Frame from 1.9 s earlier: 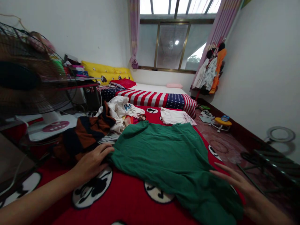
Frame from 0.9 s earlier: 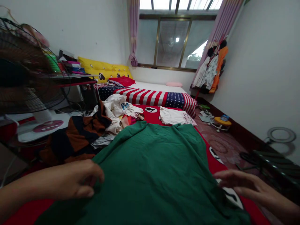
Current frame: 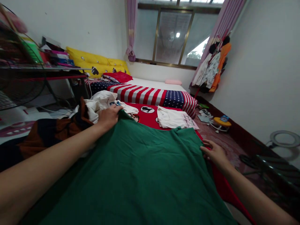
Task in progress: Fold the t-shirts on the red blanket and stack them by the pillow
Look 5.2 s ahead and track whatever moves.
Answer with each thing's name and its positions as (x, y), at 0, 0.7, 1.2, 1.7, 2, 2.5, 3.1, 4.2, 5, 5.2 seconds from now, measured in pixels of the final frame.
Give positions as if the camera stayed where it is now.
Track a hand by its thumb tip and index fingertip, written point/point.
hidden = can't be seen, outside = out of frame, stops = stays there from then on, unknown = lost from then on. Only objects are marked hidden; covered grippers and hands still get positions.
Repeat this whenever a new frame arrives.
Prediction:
green t-shirt: (148, 175) (148, 180) (148, 188) (148, 191) (148, 188) (148, 186) (151, 184) (155, 181) (153, 181) (152, 180)
left hand: (118, 114)/(123, 109) (152, 142)/(149, 133) stops
right hand: (200, 146)/(201, 140) (184, 142)/(181, 136) (202, 178)/(199, 173) (216, 187)/(215, 190) (213, 177)/(211, 174) (207, 160)/(203, 159) (186, 143)/(188, 143) (198, 138)/(203, 140) (180, 127)/(179, 124) (176, 130)/(177, 123)

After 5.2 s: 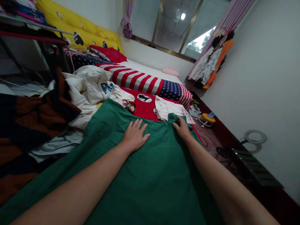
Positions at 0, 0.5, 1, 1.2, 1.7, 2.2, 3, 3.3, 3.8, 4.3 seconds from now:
green t-shirt: (145, 172) (147, 183) (149, 196) (152, 194) (152, 192) (148, 183) (145, 177) (145, 178) (145, 179) (139, 181)
left hand: (149, 134)/(146, 124) (149, 134)/(146, 124) (168, 161)/(165, 148) (170, 175)/(170, 156) (157, 180)/(159, 158) (135, 142)/(133, 130) (137, 123)/(133, 114) (137, 123)/(134, 114) (136, 120)/(133, 113) (120, 143)/(126, 136)
right hand: (174, 123)/(176, 116) (218, 171)/(213, 160) (231, 197)/(224, 193) (217, 180)/(214, 179) (223, 180)/(219, 179) (198, 159)/(199, 154) unknown

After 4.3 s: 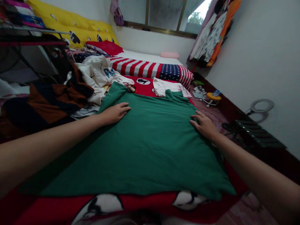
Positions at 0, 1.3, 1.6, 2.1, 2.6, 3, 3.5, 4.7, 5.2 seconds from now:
green t-shirt: (145, 141) (150, 112) (148, 114) (147, 114) (145, 116) (145, 119) (146, 114) (148, 120) (148, 117)
left hand: (126, 113)/(131, 109) (156, 131)/(158, 122) (157, 138)/(161, 126) (157, 139)/(160, 126) unknown
right hand: (191, 121)/(190, 117) (200, 127)/(199, 127) (190, 131)/(191, 117) (185, 103)/(180, 99) (185, 123)/(184, 113) (185, 110)/(186, 111) (169, 118)/(166, 115) stops

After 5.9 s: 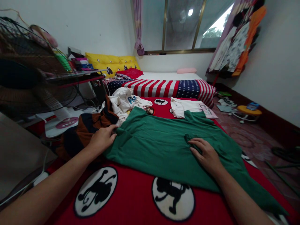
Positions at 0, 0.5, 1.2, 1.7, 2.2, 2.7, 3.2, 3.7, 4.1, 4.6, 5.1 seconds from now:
left hand: (116, 134)/(117, 128) (126, 135)/(128, 134) (126, 135)/(129, 133) (130, 146)/(133, 138) (168, 153)/(171, 142) (173, 163)/(176, 149) (176, 177)/(187, 168) (176, 178)/(187, 169) (177, 179)/(187, 167) (176, 180)/(185, 160) unknown
right hand: (191, 148)/(188, 143) (191, 147)/(189, 140) (177, 144)/(177, 146) (176, 144)/(177, 146) (177, 144)/(177, 145) (203, 146)/(201, 141) (266, 188)/(268, 195) (247, 177)/(246, 163) (200, 136)/(200, 140) (201, 118)/(199, 112) (198, 119)/(197, 113)

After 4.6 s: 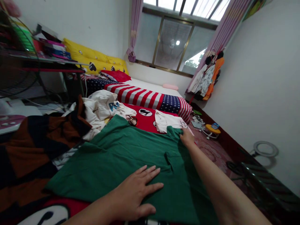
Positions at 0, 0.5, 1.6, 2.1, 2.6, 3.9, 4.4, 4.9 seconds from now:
green t-shirt: (143, 159) (143, 160) (143, 167) (145, 170) (145, 171) (145, 176) (150, 179) (134, 170)
right hand: (181, 135)/(180, 129) (179, 135)/(178, 129) (156, 165)/(155, 163) (163, 179)/(173, 182) (172, 182)/(169, 179) (169, 171)/(167, 168) (170, 171)/(168, 167) (207, 164)/(212, 165)

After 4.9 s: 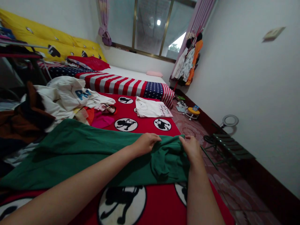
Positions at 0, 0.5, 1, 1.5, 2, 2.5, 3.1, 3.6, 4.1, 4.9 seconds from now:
green t-shirt: (112, 153) (113, 153) (113, 154) (111, 154) (109, 155) (110, 156) (128, 156) (126, 156) (142, 161) (160, 159)
left hand: (156, 141)/(163, 142) (164, 148)/(165, 139) (165, 151)/(166, 140) (163, 153)/(164, 149) (147, 165)/(155, 167) (148, 184)/(157, 165) (57, 137)/(47, 132) (56, 141)/(53, 138) (112, 158)/(116, 160) (135, 152)/(136, 140)
right hand: (180, 137)/(184, 137) (179, 138)/(179, 133) (176, 147)/(176, 135) (184, 161)/(177, 153) (182, 173)/(177, 172) (181, 179)/(174, 176) (155, 186)/(151, 185) (106, 193)/(102, 191) (94, 164)/(111, 140) (185, 150)/(187, 143)

